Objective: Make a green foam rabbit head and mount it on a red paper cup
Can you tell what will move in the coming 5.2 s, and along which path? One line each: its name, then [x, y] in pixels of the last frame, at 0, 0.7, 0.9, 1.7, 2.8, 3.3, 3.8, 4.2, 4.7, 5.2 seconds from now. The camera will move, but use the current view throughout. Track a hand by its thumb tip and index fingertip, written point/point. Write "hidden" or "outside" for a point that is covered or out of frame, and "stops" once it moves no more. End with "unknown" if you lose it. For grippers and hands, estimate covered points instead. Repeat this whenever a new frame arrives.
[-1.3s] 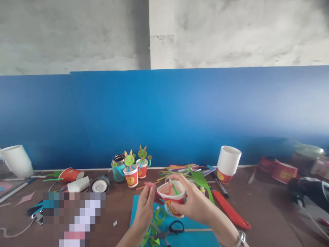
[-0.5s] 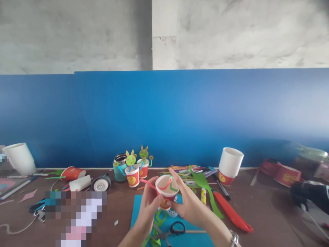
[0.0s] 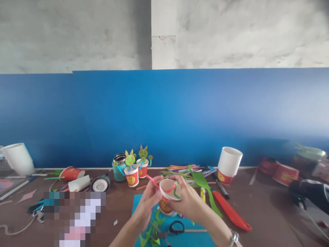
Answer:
red paper cup with red and green straws: [169, 197] [169, 216] [166, 209] [165, 204] [159, 221] [162, 227] [156, 221] [159, 191] [155, 192] [166, 207]
left hand: [160, 191]/[161, 177] [166, 196]/[167, 203] [163, 188]/[165, 188] [164, 190]/[165, 192] [162, 193]/[158, 200] unknown
right hand: [170, 203]/[168, 181] [168, 222]/[162, 197] [169, 221]/[164, 185] [176, 197]/[172, 194] [164, 216]/[166, 213] [170, 211]/[168, 217] unknown

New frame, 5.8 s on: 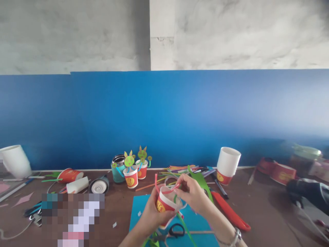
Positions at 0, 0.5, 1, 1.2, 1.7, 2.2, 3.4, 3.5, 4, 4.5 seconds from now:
red paper cup with red and green straws: [168, 207] [165, 201] [169, 205] [167, 205] [165, 210] [164, 210] [153, 190] stops
left hand: [175, 212]/[166, 186] [173, 202]/[163, 184] [179, 212]/[166, 185] [176, 216]/[161, 184] [174, 222]/[153, 189] [174, 220]/[152, 188] [154, 186]/[146, 176] [154, 185]/[147, 176] [156, 185]/[150, 175] [157, 186]/[150, 175]
right hand: [176, 189]/[178, 188] [168, 192]/[166, 181] [171, 182]/[174, 194] [172, 191]/[171, 194] [172, 204]/[171, 207] [172, 203]/[169, 207] [161, 208]/[161, 215] [157, 205]/[156, 211] [158, 209]/[156, 213] [171, 180]/[170, 182]

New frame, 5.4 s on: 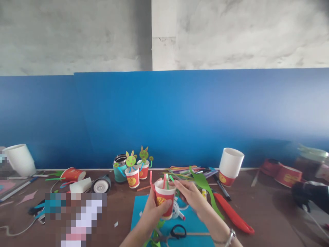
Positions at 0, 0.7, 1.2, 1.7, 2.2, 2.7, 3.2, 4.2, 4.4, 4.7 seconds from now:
red paper cup with red and green straws: [165, 199] [169, 221] [168, 218] [166, 223] [172, 221] [172, 215] [172, 216] [166, 202] [163, 196] [162, 188]
left hand: [171, 199]/[161, 179] [165, 195]/[167, 201] [163, 190]/[167, 188] [165, 190]/[170, 189] [176, 223]/[164, 178] [180, 212]/[157, 176] [178, 211]/[160, 177] [167, 195]/[149, 173] [162, 190]/[144, 172] [165, 193]/[163, 181]
right hand: [175, 179]/[171, 188] [170, 194]/[180, 203] [169, 192]/[177, 201] [169, 199]/[172, 206] [170, 199]/[175, 204] [174, 199]/[177, 204] [173, 195]/[172, 196] [177, 180]/[181, 167] [170, 206]/[169, 189] [163, 208]/[160, 196]

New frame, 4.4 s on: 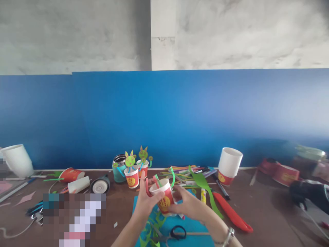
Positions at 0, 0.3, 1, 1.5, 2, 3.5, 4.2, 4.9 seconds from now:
red paper cup with red and green straws: [163, 196] [162, 188] [158, 186] [159, 186] [163, 192] [168, 207] [163, 197] [156, 190]
left hand: [161, 189]/[144, 172] [164, 193]/[162, 181] [161, 189]/[163, 185] [163, 191]/[162, 182] [167, 199]/[167, 187] [170, 224]/[174, 201] [166, 208]/[168, 192] unknown
right hand: [169, 206]/[169, 188] [163, 208]/[159, 195] [160, 206]/[159, 211] [178, 179]/[172, 180] [177, 179]/[177, 179] [175, 194]/[176, 202] [182, 186]/[176, 173] [177, 217]/[171, 197]

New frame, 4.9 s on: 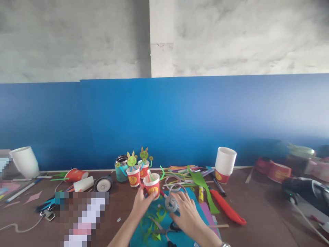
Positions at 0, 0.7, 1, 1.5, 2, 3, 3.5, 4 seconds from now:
small clear tape roll: [171, 204] [171, 204] [171, 204] [171, 204] [162, 209] [156, 210] [137, 201] [137, 201]
black-handled scissors: [168, 233] [168, 233] [168, 233] [168, 233] [168, 233] [171, 237] [183, 217] [183, 214]
green foam scraps with cut-out holes: [153, 225] [153, 225] [153, 225] [153, 225] [153, 225] [153, 225] [152, 235] [125, 222]
thin wooden stick: [211, 226] [211, 226] [211, 226] [211, 226] [211, 226] [211, 226] [236, 241] outside
right hand: [176, 212]/[170, 194] [181, 210]/[173, 193] [186, 209]/[177, 203] [184, 203]/[180, 204] [176, 205]/[172, 208] [169, 230]/[166, 222] [193, 224]/[184, 217] [193, 221]/[184, 216]

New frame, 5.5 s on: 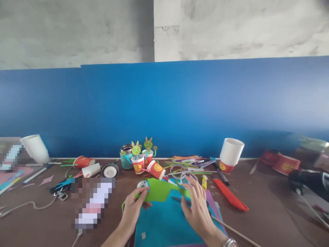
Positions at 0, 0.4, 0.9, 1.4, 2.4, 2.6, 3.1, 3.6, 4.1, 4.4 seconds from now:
small clear tape roll: [142, 186] [142, 186] [142, 186] [142, 186] [142, 186] [147, 184] [165, 210] [165, 207] stops
large green foam piece: [158, 191] [158, 192] [160, 191] [167, 224] [171, 211] stops
white marker with red cap: [173, 183] [173, 183] [173, 183] [173, 183] [173, 183] [173, 183] [173, 183] [168, 176] [170, 167] [169, 169]
left hand: [147, 190]/[150, 188] [147, 190]/[148, 187] [147, 191]/[146, 186] [157, 214]/[161, 209] [145, 190]/[143, 176] [149, 189]/[149, 175] [163, 223]/[165, 195] [162, 223]/[164, 195] [161, 219]/[162, 191] [161, 218]/[161, 191]
right hand: [186, 197]/[181, 187] [182, 198]/[178, 188] [183, 197]/[178, 192] [187, 205]/[182, 209] [193, 190]/[188, 189] [192, 191]/[187, 190] [186, 188]/[181, 186] [172, 179]/[169, 176] [173, 171]/[170, 172] [171, 172]/[170, 179]

